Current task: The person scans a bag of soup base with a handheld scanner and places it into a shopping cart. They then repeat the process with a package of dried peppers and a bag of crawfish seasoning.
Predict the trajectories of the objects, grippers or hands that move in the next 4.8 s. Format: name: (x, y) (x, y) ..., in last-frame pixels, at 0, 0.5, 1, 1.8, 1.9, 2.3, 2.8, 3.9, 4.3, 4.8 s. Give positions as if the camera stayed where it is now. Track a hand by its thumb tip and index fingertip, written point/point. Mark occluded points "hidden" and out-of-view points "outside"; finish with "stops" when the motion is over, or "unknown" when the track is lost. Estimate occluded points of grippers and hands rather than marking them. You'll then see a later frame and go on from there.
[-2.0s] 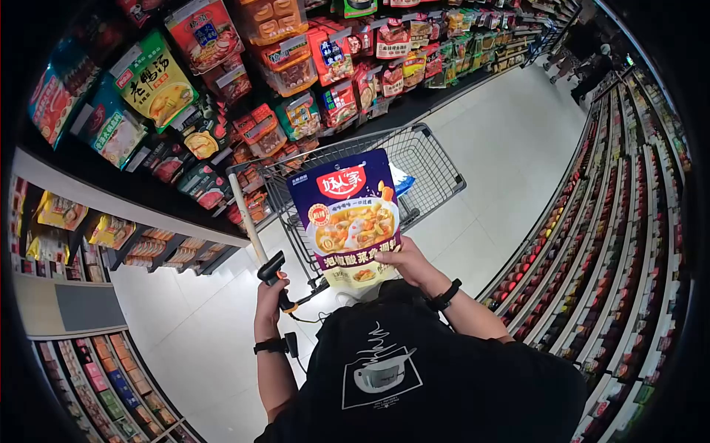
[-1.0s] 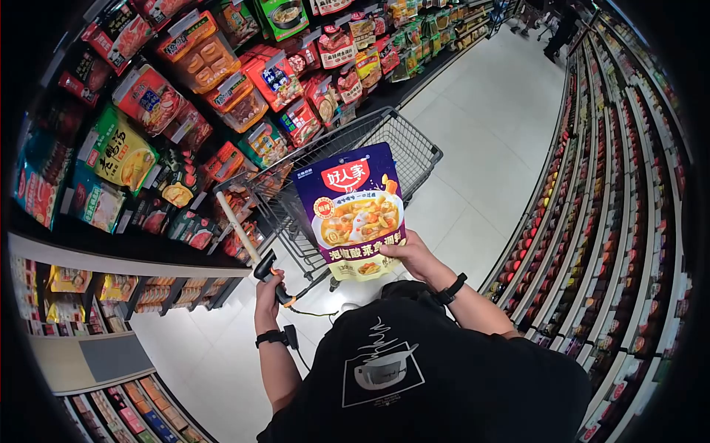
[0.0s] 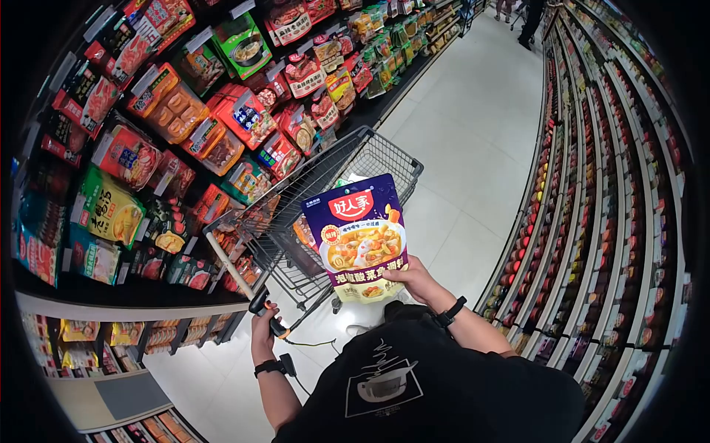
purple soup base pouch: (359, 240) (405, 218) (436, 201) (479, 189) (481, 190) (482, 184) (444, 173) (452, 144) (487, 136) (508, 140)
black handheld barcode scanner: (261, 305) (239, 284) (249, 271) (261, 256) (258, 253) (263, 244) (268, 236) (289, 227) (303, 216) (334, 199)
wire shopping cart: (308, 221) (307, 221) (310, 213) (327, 211) (326, 208) (333, 201) (332, 197) (341, 188) (344, 182) (363, 171)
left hand: (274, 309)/(272, 304) (253, 289)/(249, 283) (261, 276)/(250, 267) (275, 264)/(261, 254) (272, 261)/(258, 253) (278, 251)/(265, 240) (280, 243)/(259, 237) (303, 233)/(279, 228) (316, 223)/(300, 217) (344, 205)/(336, 201)
right hand: (384, 273)/(378, 255) (423, 252)/(417, 237) (452, 232)/(444, 219) (493, 217)/(481, 212) (493, 218)/(482, 213) (494, 209)/(482, 205) (462, 196)/(452, 193) (475, 160)/(463, 161) (508, 153)/(495, 153) (526, 159)/(516, 156)

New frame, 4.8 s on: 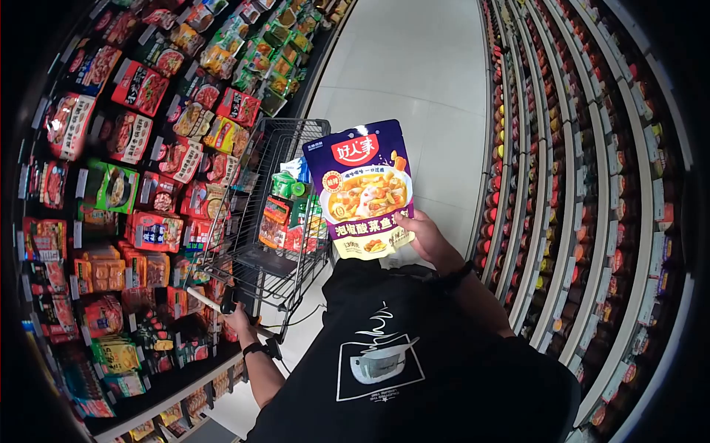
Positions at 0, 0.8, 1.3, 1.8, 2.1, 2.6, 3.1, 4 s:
purple soup base pouch: (363, 192) (367, 127) (339, 82) (329, 40) (330, 31) (315, 30) (311, 31) (280, 25)
black handheld barcode scanner: (230, 301) (232, 272) (229, 244) (259, 149) (289, 109) (296, 84) (284, 74) (265, 93)
wire shopping cart: (271, 224) (285, 200) (276, 184) (274, 153) stops
left hand: (239, 303)/(233, 301) (243, 275)/(229, 278) (239, 245)/(234, 249) (277, 151)/(272, 148) (308, 108)/(304, 108) (312, 80)/(308, 84) (299, 69)/(296, 74) (273, 93)/(267, 93)
right hand: (396, 214)/(384, 207) (396, 139)/(388, 146) (366, 84)/(360, 92) (355, 36)/(349, 45) (353, 26)/(348, 37) (333, 27)/(328, 36) (327, 28)/(324, 36) (283, 24)/(277, 38)

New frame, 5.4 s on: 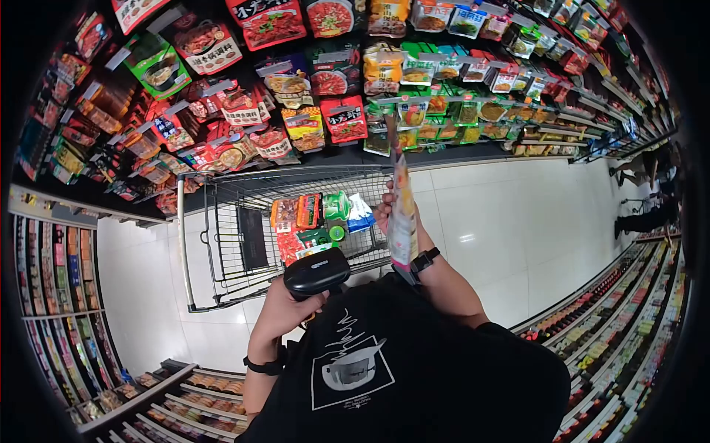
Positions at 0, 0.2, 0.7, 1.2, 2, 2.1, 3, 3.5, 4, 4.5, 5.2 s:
purple soup base pouch: (402, 205) (360, 194) (327, 189) (302, 146) (285, 237) (294, 235) (268, 255) (267, 267) (312, 311) (278, 359) (185, 380)
black handheld barcode scanner: (316, 275) (297, 278) (275, 294) (245, 305) (252, 270) (266, 270) (267, 281) (253, 288) (278, 328) (259, 379) (181, 403)
left hand: (326, 297)/(324, 280) (311, 297)/(305, 280) (292, 306)/(289, 299) (262, 314)/(259, 306) (273, 277)/(262, 259) (286, 277)/(278, 262) (270, 296)/(267, 278) (252, 305)/(254, 286) (281, 346)/(280, 329) (269, 391)/(263, 378) (190, 403)/(181, 396)
right hand: (407, 187)/(385, 187) (387, 181)/(375, 183) (352, 182)/(347, 178) (318, 139)/(316, 135) (315, 229)/(308, 225) (327, 228)/(319, 220) (279, 245)/(281, 238) (310, 232)/(310, 233) (364, 306)/(367, 297) (334, 314)/(336, 301) (185, 311)/(183, 297)

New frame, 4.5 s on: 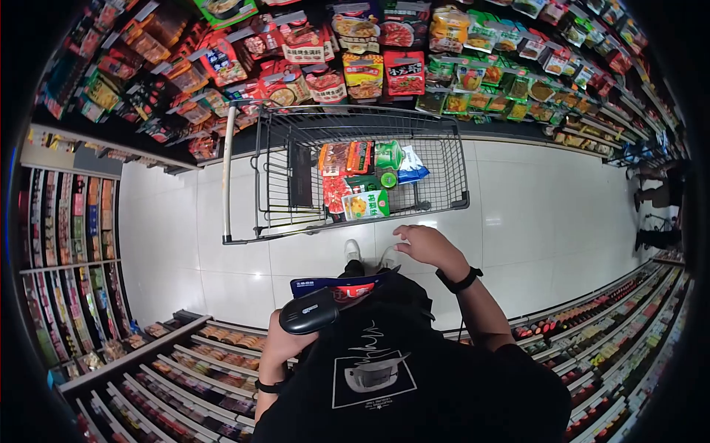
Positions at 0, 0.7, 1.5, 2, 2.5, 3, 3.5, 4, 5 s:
purple soup base pouch: (336, 289) (214, 318) (151, 263) (130, 199) (145, 154) (165, 129) (206, 108) (250, 86) (326, 44)
black handheld barcode scanner: (308, 313) (197, 348) (137, 284) (111, 212) (122, 162) (142, 129) (177, 102) (213, 71) (290, 30)
wire shopping cart: (348, 173) (348, 173) (324, 171) (317, 163) (298, 154) (335, 153) (381, 139) (407, 11) (407, 11)
left hand: (320, 329)/(313, 313) (209, 348)/(199, 338) (144, 284)/(138, 278) (118, 213)/(115, 211) (126, 163)/(127, 162) (140, 137)/(143, 133) (176, 111)/(183, 99) (213, 85)/(220, 73) (287, 38)/(297, 31)
right hand: (396, 247)/(398, 235) (223, 236)/(223, 221) (216, 164)/(224, 141) (220, 151)/(234, 131) (222, 149)/(230, 157) (272, 157)/(280, 164) (323, 150)/(331, 154) (307, 94)/(324, 84) (332, 38)/(334, 42)

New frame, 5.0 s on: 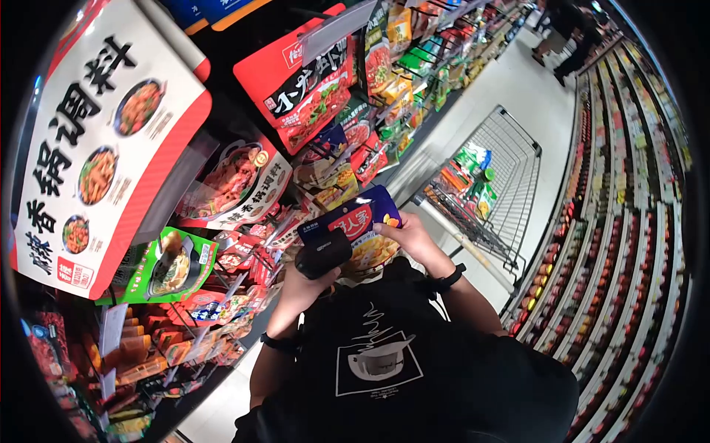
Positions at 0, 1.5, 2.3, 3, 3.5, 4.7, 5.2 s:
purple soup base pouch: (357, 229) (336, 179) (332, 175) (327, 173) stops
black handheld barcode scanner: (323, 255) (322, 282) (318, 279) (319, 280) (307, 274) (488, 300) (546, 346)
left hand: (338, 269)/(335, 251) (332, 298)/(324, 284) (330, 294)/(320, 282) (328, 293)/(321, 285) (318, 286)/(310, 273) (438, 273)/(440, 259) (477, 250)/(486, 236)
right hand: (375, 227)/(372, 224) (347, 166)/(346, 164) (344, 161)/(343, 160) (326, 150)/(339, 153) (360, 228)/(357, 219) (462, 318)/(465, 313) (531, 349)/(536, 347)

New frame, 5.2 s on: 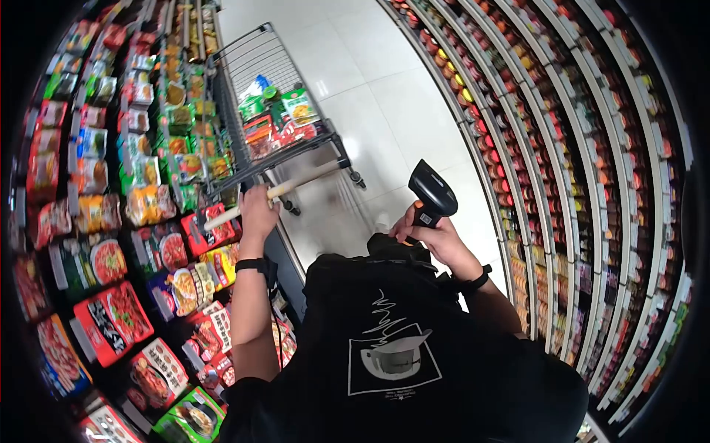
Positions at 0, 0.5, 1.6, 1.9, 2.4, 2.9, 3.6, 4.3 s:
black handheld barcode scanner: (430, 197) (497, 149) outside outside outside outside outside outside
wire shopping cart: (272, 116) (262, 123) (249, 103) (250, 98) stops
left hand: (276, 205)/(269, 185) (263, 195)/(260, 192) (231, 150)/(231, 142) (226, 150)/(215, 142) (238, 146)/(233, 168) (235, 135)/(229, 157) (277, 108)/(258, 131) (275, 116)/(257, 137)
right hand: (408, 230)/(410, 223) (472, 173)/(474, 166) outside outside outside outside outside outside

